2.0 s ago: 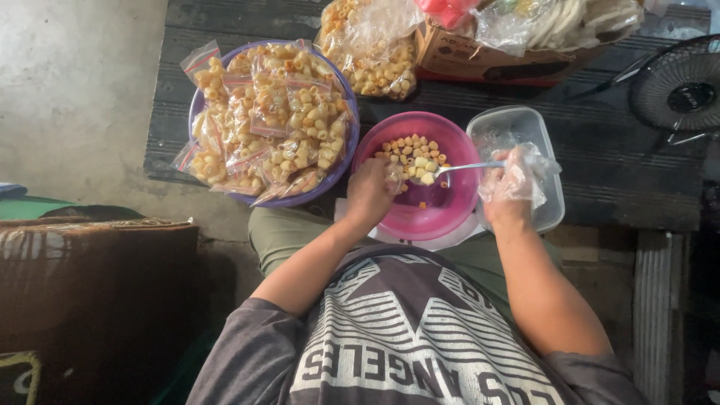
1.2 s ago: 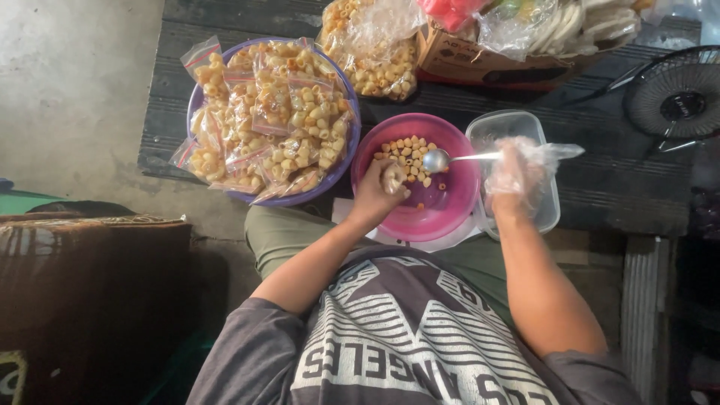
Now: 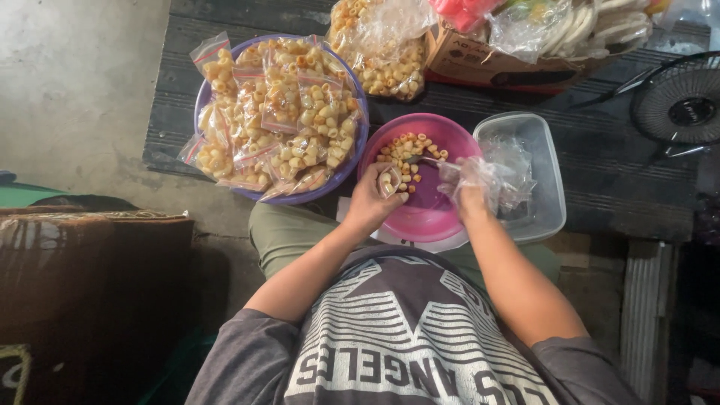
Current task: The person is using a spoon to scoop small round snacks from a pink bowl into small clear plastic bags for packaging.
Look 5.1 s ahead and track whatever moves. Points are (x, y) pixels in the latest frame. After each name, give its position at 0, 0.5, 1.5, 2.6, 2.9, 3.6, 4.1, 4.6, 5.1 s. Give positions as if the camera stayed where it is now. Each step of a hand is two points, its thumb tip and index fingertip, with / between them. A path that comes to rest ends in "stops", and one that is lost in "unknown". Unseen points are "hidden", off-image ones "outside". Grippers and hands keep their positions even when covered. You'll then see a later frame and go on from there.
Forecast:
metal spoon: (434, 161) (438, 170) (451, 179) (423, 170) (425, 168) (459, 168) (447, 174) (435, 179) (443, 191)
small clear zip bag of snacks: (388, 182) (387, 178) (416, 185) (378, 184) (377, 183) (403, 179) (414, 185) (414, 186) (388, 181)
left hand: (406, 195)/(390, 163) (406, 187)/(387, 159) (419, 194)/(417, 167) (395, 192)/(383, 164) (396, 190)/(381, 167) (414, 192)/(402, 164) (430, 198)/(421, 174) (426, 193)/(415, 164) (398, 178)/(387, 155)
right hand: (466, 159)/(457, 160) (479, 168)/(465, 169) (490, 159)/(487, 171) (448, 163)/(442, 165) (460, 162)/(449, 164) (503, 159)/(504, 158) (432, 197)/(437, 184) (486, 179)/(495, 168) (475, 164)/(483, 150)

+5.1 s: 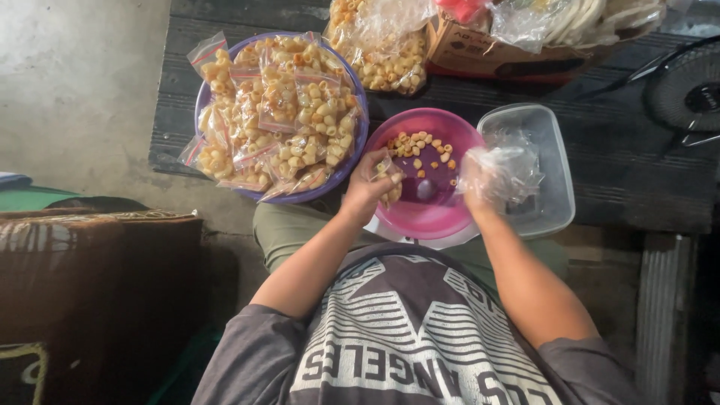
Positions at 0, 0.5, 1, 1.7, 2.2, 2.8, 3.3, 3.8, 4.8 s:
metal spoon: (447, 189) (420, 171) (424, 169) (447, 175) (429, 184) (483, 156) (441, 190) (430, 165) (474, 163)
small clear zip bag of snacks: (388, 181) (378, 183) (374, 180) (414, 184) (413, 187) (400, 178) (388, 182) (376, 182) (402, 176)
left hand: (398, 178)/(387, 155) (390, 187)/(379, 165) (394, 185)/(378, 162) (421, 195)/(415, 167) (425, 196)/(417, 167) (412, 183)/(405, 156) (396, 176)/(391, 154) (393, 191)/(378, 165) (416, 188)/(404, 157)
right hand: (478, 161)/(486, 147) (443, 165)/(443, 171) (463, 162)/(452, 166) (484, 172)/(475, 160) (444, 175)/(458, 176) (533, 136)/(533, 138) (455, 160)/(463, 177) (458, 161)/(453, 167) (524, 160)/(517, 145)

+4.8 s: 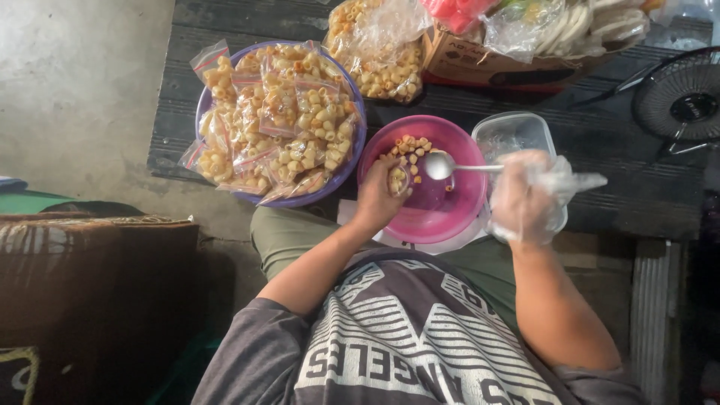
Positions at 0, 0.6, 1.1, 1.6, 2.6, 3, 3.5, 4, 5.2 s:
metal spoon: (467, 168) (427, 182) (420, 185) hidden hidden (419, 185) stops
small clear zip bag of snacks: (397, 181) (397, 182) (394, 187) (408, 196) (416, 199) (418, 198) (420, 203) (191, 96) (223, 98)
left hand: (410, 193)/(399, 162) (398, 173)/(397, 153) (404, 184)/(400, 159) (420, 202)/(416, 173) (421, 216)/(425, 191) (431, 209)/(431, 190) (420, 197)/(412, 195) (183, 71)/(188, 81) (349, 142)/(351, 132)
right hand: (514, 165)/(508, 150) (447, 167)/(453, 172) (426, 167)/(434, 179) (437, 184)/(433, 161) (442, 201)/(438, 179) (436, 202)/(434, 194) (453, 196)/(458, 184) (499, 196)/(474, 186) (533, 177)/(545, 167)

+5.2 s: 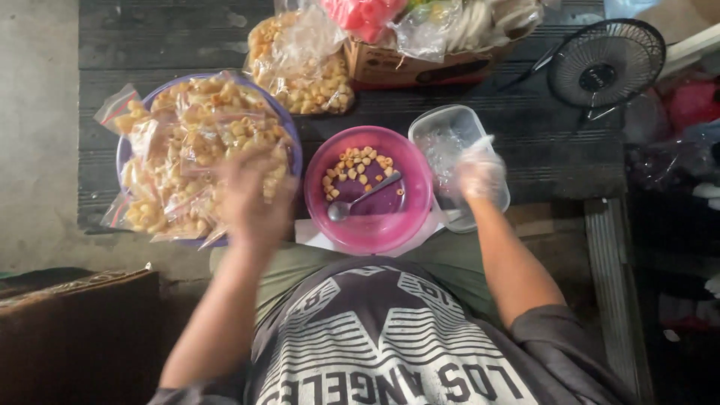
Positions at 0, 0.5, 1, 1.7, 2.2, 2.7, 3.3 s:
left hand: (278, 175)/(278, 165) (361, 210)/(361, 201) (364, 214)/(363, 205) (362, 213)/(364, 204) (365, 212)/(367, 203) (369, 212)/(371, 203) (379, 207)/(380, 199)
right hand: (476, 161)/(484, 149) (432, 168)/(446, 175) (442, 172)/(449, 176) (442, 166)/(454, 165) (452, 173)/(457, 171) (436, 182)/(434, 173) (457, 180)/(457, 179)

